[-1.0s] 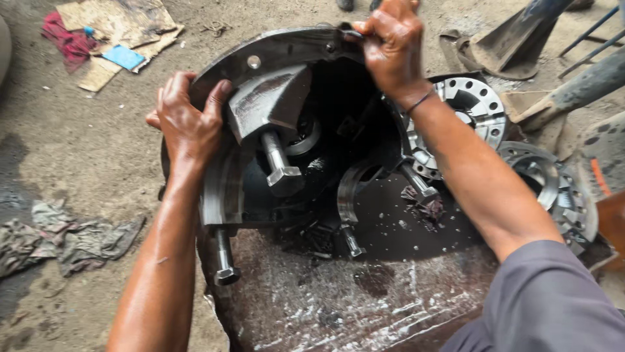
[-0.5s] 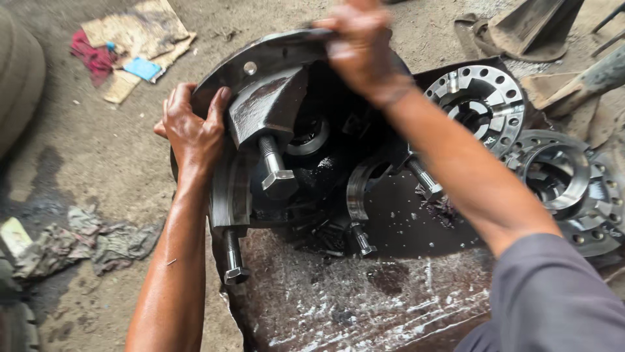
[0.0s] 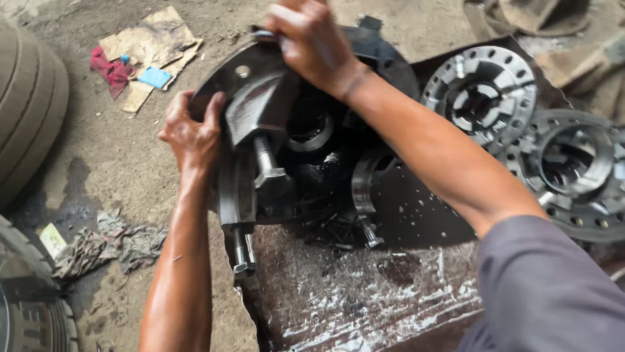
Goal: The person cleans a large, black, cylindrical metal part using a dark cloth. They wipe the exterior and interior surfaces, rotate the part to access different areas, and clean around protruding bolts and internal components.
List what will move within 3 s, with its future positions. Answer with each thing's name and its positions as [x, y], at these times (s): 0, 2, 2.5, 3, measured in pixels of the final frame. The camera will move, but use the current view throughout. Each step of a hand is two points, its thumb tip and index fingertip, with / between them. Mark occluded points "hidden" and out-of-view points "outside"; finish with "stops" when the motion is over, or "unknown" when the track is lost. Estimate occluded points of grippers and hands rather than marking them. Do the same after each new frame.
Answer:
small dark cloth: [266, 35] [334, 35] [327, 34] [311, 41]
right hand: [289, 27]/[282, 31] [355, 39]/[344, 44] [340, 32]/[330, 36] [329, 46]/[316, 43]

